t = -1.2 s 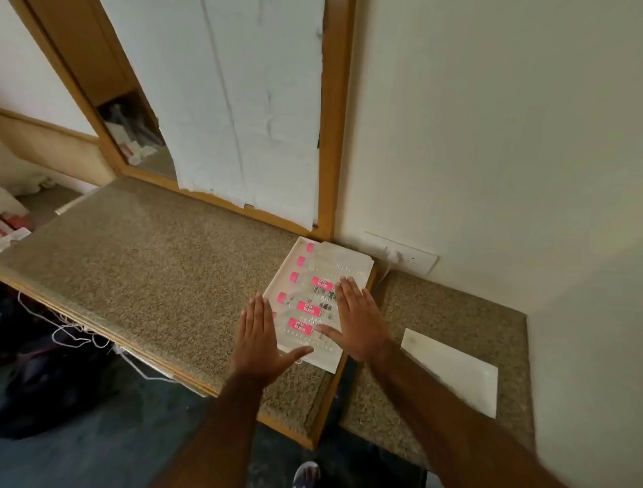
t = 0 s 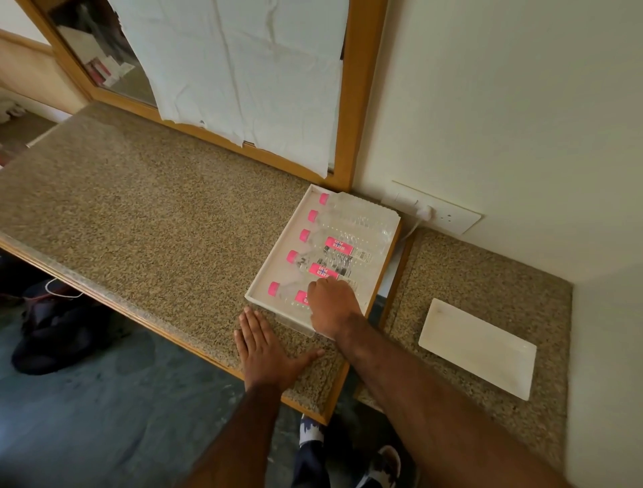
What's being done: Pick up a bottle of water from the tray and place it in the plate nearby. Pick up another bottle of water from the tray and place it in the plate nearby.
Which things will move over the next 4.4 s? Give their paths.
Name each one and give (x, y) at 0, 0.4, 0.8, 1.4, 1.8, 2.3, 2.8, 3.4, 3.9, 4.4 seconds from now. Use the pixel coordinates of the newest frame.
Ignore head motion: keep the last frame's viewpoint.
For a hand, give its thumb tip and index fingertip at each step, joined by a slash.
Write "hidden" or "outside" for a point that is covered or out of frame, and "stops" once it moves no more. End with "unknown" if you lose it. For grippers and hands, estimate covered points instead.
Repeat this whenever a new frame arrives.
clear water bottle with pink cap: (304, 298) (330, 275) (401, 262) (540, 304) (576, 346) (552, 361) (539, 361) stops
left hand: (323, 347)/(254, 313) (331, 349)/(254, 306) (362, 328)/(288, 260) (468, 370)/(417, 271) (474, 408)/(420, 314) (463, 412)/(407, 327) (460, 412)/(408, 328) (465, 397)/(424, 305) (423, 319)/(365, 243) (327, 326)/(254, 277)
right hand: (316, 313)/(319, 295) (324, 303)/(344, 277) (380, 275)/(410, 240) (515, 313)/(548, 291) (546, 358)/(581, 341) (524, 372)/(554, 353) (516, 376)/(543, 355) (569, 314)/(636, 281) (440, 270)/(486, 216) (333, 275)/(354, 238)

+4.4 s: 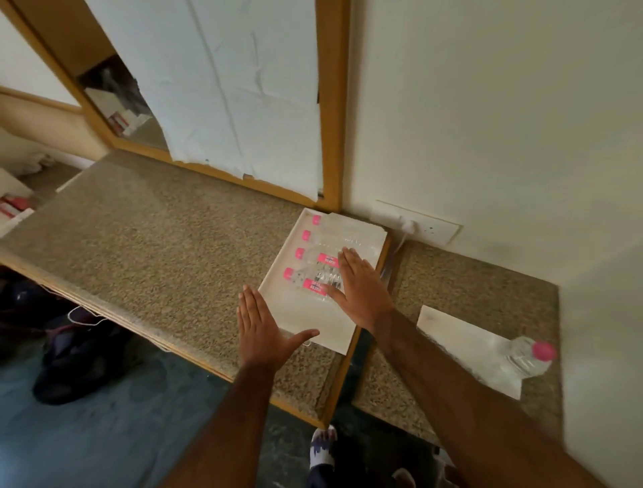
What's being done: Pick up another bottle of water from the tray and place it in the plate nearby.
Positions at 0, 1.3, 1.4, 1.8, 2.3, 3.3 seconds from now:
clear water bottle with pink cap: (314, 286) (315, 283) (318, 277) (372, 255) (467, 294) (455, 329)
left hand: (319, 331)/(253, 291) (318, 349)/(249, 321) (317, 345)/(247, 317) (365, 326)/(299, 270) (445, 370)/(396, 290) (443, 411)/(404, 331)
right hand: (322, 284)/(341, 251) (313, 298)/(326, 274) (314, 294)/(329, 267) (359, 275)/(385, 254) (450, 306)/(483, 289) (441, 342)/(469, 329)

